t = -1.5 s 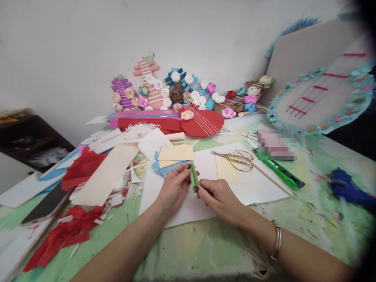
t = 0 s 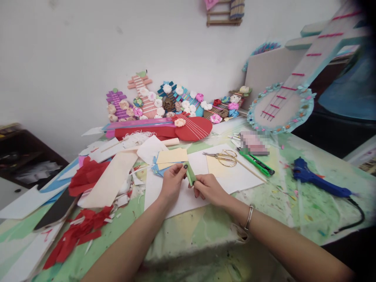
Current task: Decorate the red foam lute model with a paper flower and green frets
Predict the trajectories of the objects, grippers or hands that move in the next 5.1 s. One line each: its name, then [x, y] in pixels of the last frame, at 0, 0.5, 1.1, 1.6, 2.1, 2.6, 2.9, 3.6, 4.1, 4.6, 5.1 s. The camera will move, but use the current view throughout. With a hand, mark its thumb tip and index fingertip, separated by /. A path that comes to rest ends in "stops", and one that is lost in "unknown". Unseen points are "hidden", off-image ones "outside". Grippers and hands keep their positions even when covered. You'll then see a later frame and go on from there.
green paper strip: [190, 174] [191, 174] [195, 179] [197, 179] [201, 175] [203, 178] [203, 179] [202, 179] [203, 176] [197, 170] [197, 169]
blue hot glue gun: [314, 178] [314, 178] [314, 178] [310, 177] [296, 194] [256, 196] [236, 196] [242, 194] [239, 197] [290, 174] [311, 176]
left hand: [189, 166]/[189, 171] [191, 168]/[190, 172] [194, 172]/[191, 173] [194, 173]/[193, 173] [198, 177]/[193, 176] [199, 182]/[194, 182] [199, 184]/[195, 183] [199, 182]/[194, 181] [197, 180]/[191, 179] [192, 173]/[184, 175] [192, 172]/[185, 174]
right hand: [197, 185]/[196, 195] [195, 186]/[198, 198] [278, 183]/[275, 174] [319, 183]/[324, 175] [288, 202]/[276, 200] unknown

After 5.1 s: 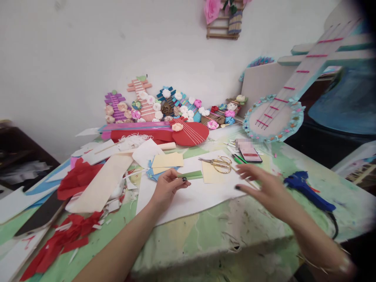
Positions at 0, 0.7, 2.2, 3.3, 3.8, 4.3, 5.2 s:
green paper strip: [192, 175] [191, 174] [189, 178] [187, 175] [187, 177] [184, 173] [187, 175]
left hand: [186, 178]/[180, 180] [188, 180]/[181, 181] [190, 180]/[189, 180] [189, 178]/[188, 177] [190, 180]/[188, 178] [186, 178]/[183, 179] [190, 177]/[189, 181]
right hand: [241, 185]/[239, 171] [195, 176]/[198, 176] [196, 179]/[197, 178] [196, 177]/[196, 176] [196, 178]/[195, 178] [193, 177]/[194, 173] [193, 182]/[193, 176]

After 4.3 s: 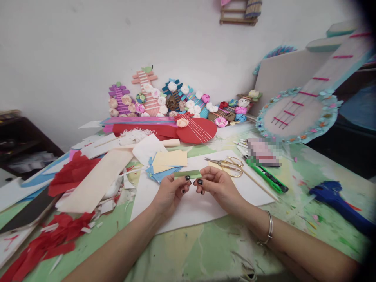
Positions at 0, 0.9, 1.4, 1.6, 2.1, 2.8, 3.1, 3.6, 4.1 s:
green paper strip: [188, 175] [191, 177] [193, 181] [193, 181] [194, 182] [196, 180] [195, 179] [192, 177] [189, 174]
left hand: [191, 180]/[187, 181] [195, 180]/[193, 185] [197, 185]/[193, 190] [197, 183]/[193, 189] [197, 183]/[195, 188] [192, 180]/[189, 184] [191, 176]/[189, 179] [193, 180]/[192, 181] [193, 178]/[191, 181]
right hand: [199, 181]/[200, 176] [198, 186]/[199, 178] [199, 186]/[198, 187] [199, 186]/[198, 187] [200, 185]/[198, 186] [202, 186]/[199, 187] [202, 186]/[196, 183] [207, 179]/[200, 177] [233, 164]/[230, 162]

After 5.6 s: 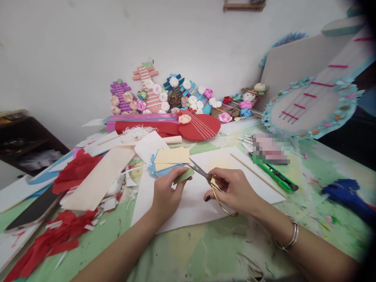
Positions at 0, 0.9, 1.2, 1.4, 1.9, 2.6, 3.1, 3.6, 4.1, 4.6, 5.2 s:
gold-handled scissors: [212, 182] [212, 182] [212, 181] [212, 182] [213, 181] [217, 175] [213, 182] [214, 183] [216, 175] [214, 182] [214, 183]
left hand: [186, 178]/[191, 173] [186, 178]/[192, 175] [187, 178]/[193, 174] [188, 178]/[193, 175] [188, 177]/[192, 175] [189, 176]/[195, 175] [191, 179]/[198, 182] [190, 180]/[198, 183] [192, 179]/[198, 180] [188, 180]/[193, 176] [190, 180]/[195, 177]
right hand: [202, 195]/[210, 185] [202, 195]/[210, 186] [203, 195]/[212, 188] [202, 194]/[216, 190] [203, 194]/[219, 193] [207, 185]/[215, 179] [203, 198]/[212, 185] [203, 198]/[213, 188] [205, 189]/[219, 185] [202, 196]/[212, 188] [202, 196]/[212, 189]

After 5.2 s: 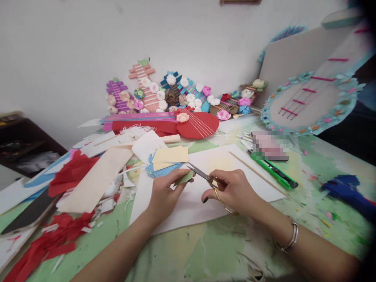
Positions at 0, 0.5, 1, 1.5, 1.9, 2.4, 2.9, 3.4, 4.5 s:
green paper strip: [185, 178] [187, 177] [186, 174] [194, 184] [197, 186] [199, 185] [193, 176] [174, 164] [179, 167]
gold-handled scissors: [212, 182] [214, 175] [214, 175] [220, 176] [221, 176] [220, 178] [215, 179] [212, 180] [209, 187]
left hand: [187, 180]/[193, 176] [188, 180]/[194, 175] [190, 177]/[195, 178] [201, 187]/[197, 204] [201, 190]/[200, 207] [201, 189]/[202, 204] [193, 178]/[193, 183] [175, 163]/[176, 162] [178, 166]/[177, 168]
right hand: [200, 196]/[211, 188] [201, 190]/[213, 184] [203, 185]/[212, 180] [205, 189]/[213, 178] [206, 190]/[214, 179] [204, 190]/[213, 178] [199, 190]/[207, 184] [202, 189]/[208, 187] [199, 197]/[216, 199]

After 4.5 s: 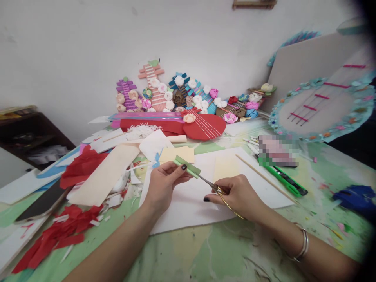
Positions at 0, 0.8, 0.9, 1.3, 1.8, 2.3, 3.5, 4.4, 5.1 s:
green paper strip: [187, 167] [192, 171] [192, 171] [195, 173] [199, 176] [202, 179] [192, 171] [197, 178] [196, 178]
left hand: [187, 166]/[186, 168] [193, 170]/[191, 171] [193, 171]/[191, 171] [196, 172]/[194, 173] [200, 176]/[200, 174] [204, 179]/[205, 173] [194, 175]/[196, 176] [196, 181]/[196, 181] [194, 179]/[199, 181]
right hand: [206, 198]/[223, 202] [204, 197]/[222, 202] [204, 198]/[222, 202] [202, 200]/[223, 202] [202, 199]/[219, 203] [202, 202]/[214, 203] [205, 192]/[215, 187] [203, 202]/[217, 193] [205, 202]/[217, 189]

